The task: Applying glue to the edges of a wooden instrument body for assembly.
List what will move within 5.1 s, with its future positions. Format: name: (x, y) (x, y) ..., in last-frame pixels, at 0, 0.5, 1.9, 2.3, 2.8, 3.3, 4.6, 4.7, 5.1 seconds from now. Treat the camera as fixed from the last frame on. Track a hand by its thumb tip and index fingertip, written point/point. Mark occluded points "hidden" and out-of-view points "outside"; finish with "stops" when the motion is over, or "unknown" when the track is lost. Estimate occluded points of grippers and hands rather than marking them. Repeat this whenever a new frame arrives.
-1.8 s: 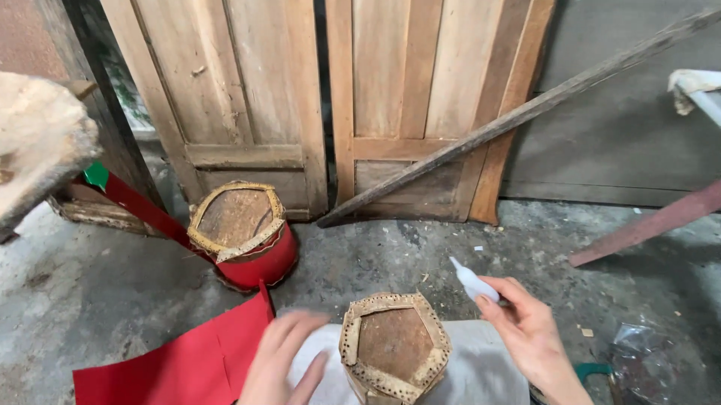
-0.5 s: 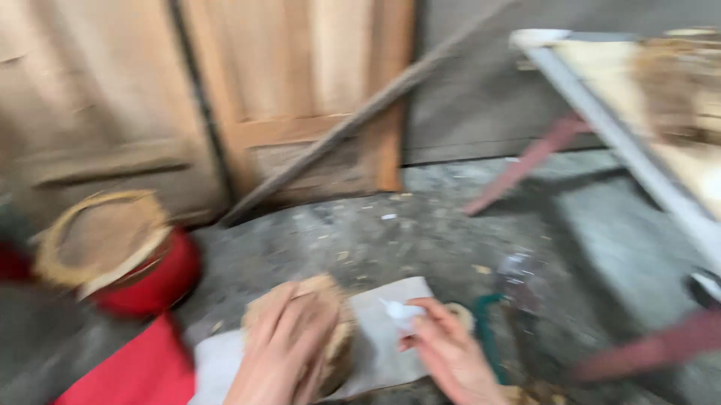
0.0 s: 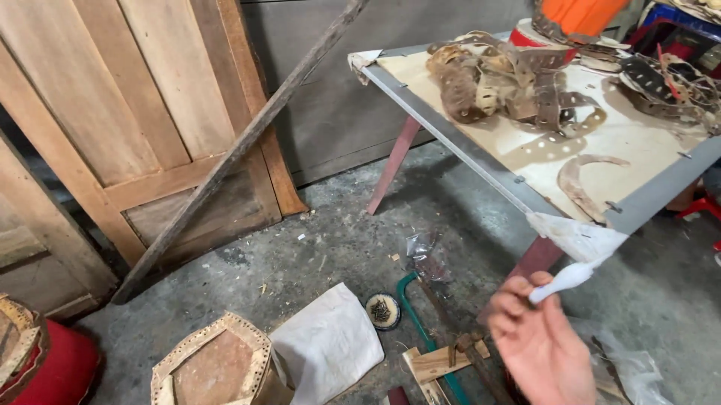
small white glue bottle: (566, 279) (329, 325) (306, 347) (305, 347) (304, 340) (285, 338) (271, 340) stops
pentagonal ring of perforated strips: (216, 366) (216, 366) (217, 383) stops
right hand: (538, 297)/(533, 285) (347, 331)/(338, 319) (321, 343)/(315, 339) (319, 345)/(314, 341) (317, 341)/(311, 333) (297, 340)/(289, 330) (284, 343)/(271, 335) stops

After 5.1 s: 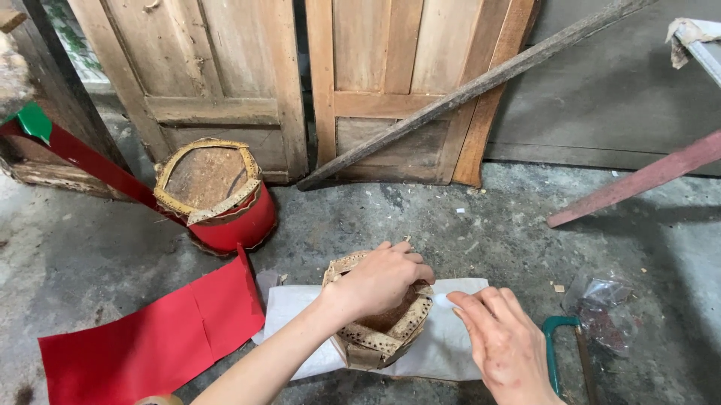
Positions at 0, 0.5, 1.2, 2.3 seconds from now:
small white glue bottle: (445, 300) (456, 309) (499, 322) (513, 320)
left hand: (399, 276)/(430, 280) (396, 278)/(432, 280) (397, 309)/(417, 293) (401, 311)/(417, 299)
right hand: (458, 312)/(448, 296) (471, 318)/(464, 304) (519, 331)/(510, 324) (532, 328)/(529, 317)

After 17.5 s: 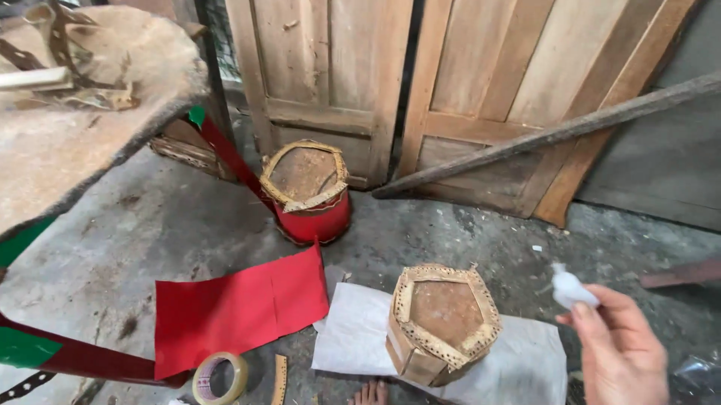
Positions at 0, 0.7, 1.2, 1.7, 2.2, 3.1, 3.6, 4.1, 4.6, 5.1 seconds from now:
small white glue bottle: (571, 290) (480, 291) (467, 281) (465, 287) (460, 288) (455, 290) (439, 287) stops
pentagonal ring of perforated strips: (446, 314) (446, 314) (446, 314) (438, 307) (436, 308) stops
left hand: (385, 376)/(383, 376) (391, 380)/(389, 382) (386, 277)/(389, 264) (394, 279)/(404, 258) (402, 282)/(409, 258) (390, 270)/(403, 253) (394, 286)/(401, 257) (399, 290)/(399, 249) (396, 296)/(403, 247) (393, 287)/(405, 252)
right hand: (585, 308)/(594, 289) (507, 302)/(506, 285) (487, 295)/(481, 279) (483, 301)/(477, 286) (480, 299)/(475, 286) (474, 301)/(470, 287) (457, 298)/(451, 284) stops

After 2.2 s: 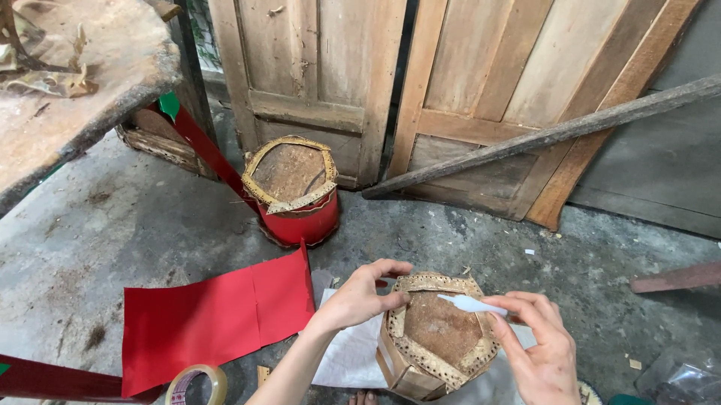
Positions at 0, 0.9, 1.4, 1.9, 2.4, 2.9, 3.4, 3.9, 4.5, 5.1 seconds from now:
small white glue bottle: (470, 305) (464, 307) (446, 304) (447, 304) (451, 304) (450, 306) (440, 301) (436, 296) stops
left hand: (406, 298)/(412, 271) (391, 284)/(405, 264) (397, 303)/(404, 269) (402, 308)/(402, 260) (399, 314)/(406, 258) (395, 303)/(407, 264) (391, 297)/(406, 271) (391, 300)/(406, 271) (394, 297)/(404, 264) (388, 271)/(404, 258)
right hand: (492, 318)/(486, 303) (485, 320)/(481, 303) (467, 316)/(460, 300) (467, 315)/(461, 300) (472, 318)/(465, 301) (471, 317)/(464, 301) (457, 315)/(453, 297) (451, 309)/(448, 294) (454, 304)/(448, 288) (455, 307)/(451, 289)

